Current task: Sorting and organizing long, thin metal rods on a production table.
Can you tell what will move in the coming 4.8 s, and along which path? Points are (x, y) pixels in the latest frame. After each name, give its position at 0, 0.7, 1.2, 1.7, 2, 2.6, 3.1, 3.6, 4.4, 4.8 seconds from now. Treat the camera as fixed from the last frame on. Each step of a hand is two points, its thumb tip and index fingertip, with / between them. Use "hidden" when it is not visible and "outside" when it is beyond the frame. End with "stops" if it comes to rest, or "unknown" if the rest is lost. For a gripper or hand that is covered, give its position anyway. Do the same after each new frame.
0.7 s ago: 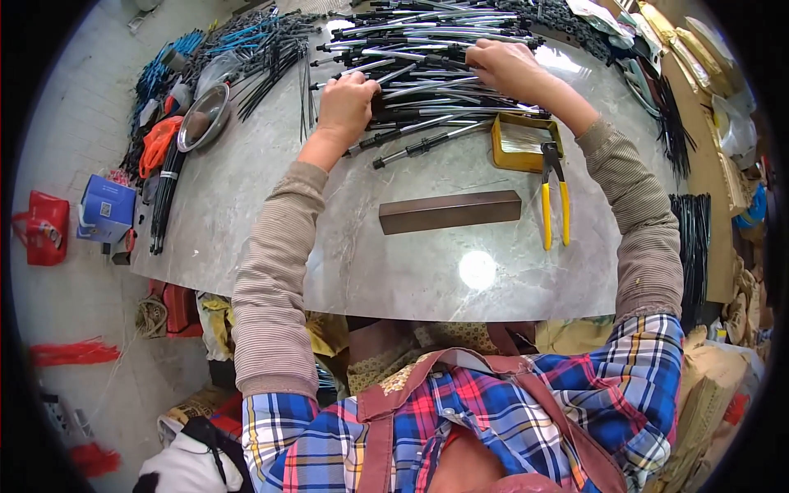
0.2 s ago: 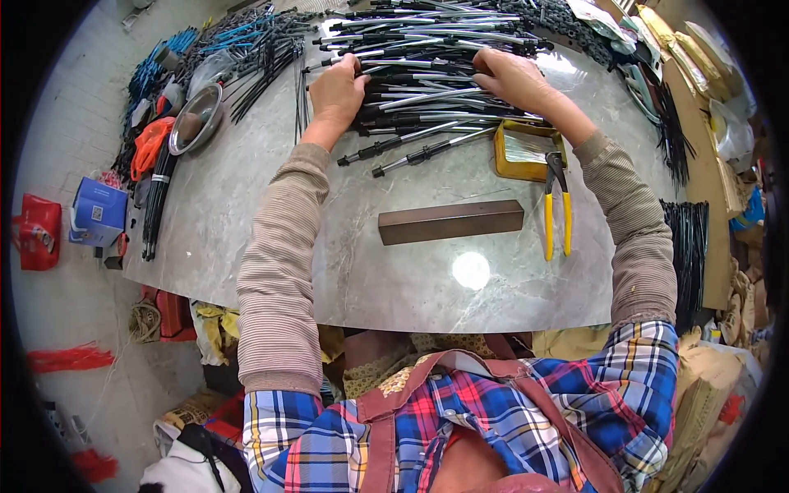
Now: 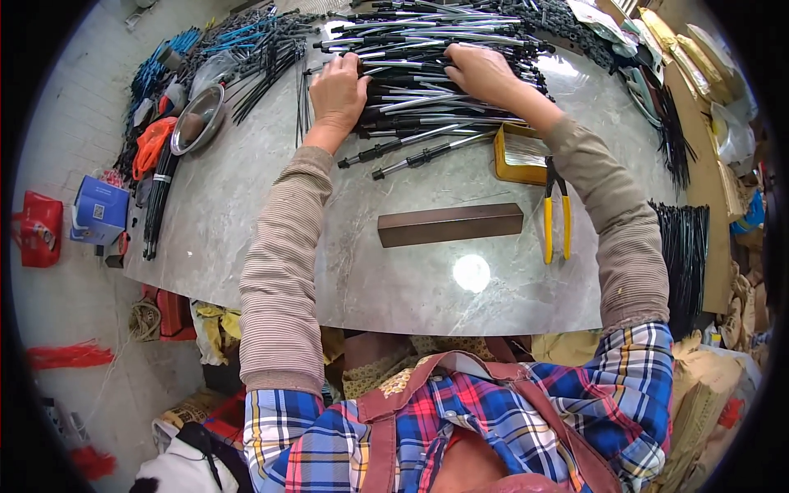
silver rod with black fittings: hidden (417, 57) (443, 60) (452, 52) (445, 53) (456, 65) (430, 72) hidden hidden hidden
silver rod with black fittings: hidden hidden hidden hidden hidden hidden hidden hidden (382, 39) (371, 22)
left hand: (369, 76)/(357, 63) (363, 63)/(345, 42) (362, 52)/(342, 38) (372, 70)/(339, 33) (376, 69)/(349, 33) (382, 53)/(371, 22) (377, 63)/(369, 55) (362, 61)/(352, 57) (366, 64)/(361, 55) (351, 44)/(353, 37)
right hand: (451, 72)/(455, 59) (467, 78)/(455, 67) (483, 86)/(474, 78) (463, 75)/(482, 71) (458, 75)/(471, 69) (471, 79)/(469, 68) (441, 79)/(452, 64) (434, 89)/(444, 61) (458, 90)/(466, 82) (454, 101)/(465, 91)

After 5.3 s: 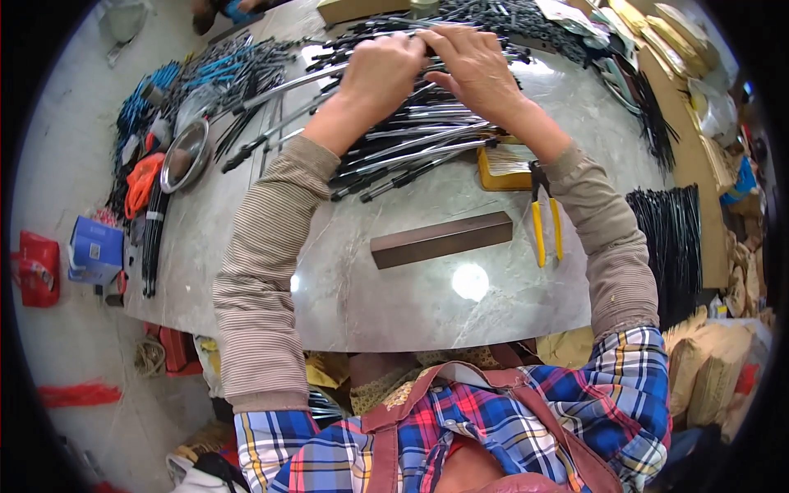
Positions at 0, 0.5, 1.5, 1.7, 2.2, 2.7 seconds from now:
bunch of silver rods with black fittings: (413, 99) (431, 88) (420, 96) (412, 94) (393, 101) (393, 98)
left hand: (421, 60)/(407, 45) (438, 95)/(442, 78) (449, 95)/(459, 68) (459, 98)/(467, 71) (334, 117)/(341, 98) (263, 143)/(272, 124)
right hand: (430, 74)/(432, 42) (528, 29)/(525, 29) (494, 16)/(481, 24) (492, 12)/(486, 20) (431, 59)/(425, 47) (424, 79)/(421, 70)

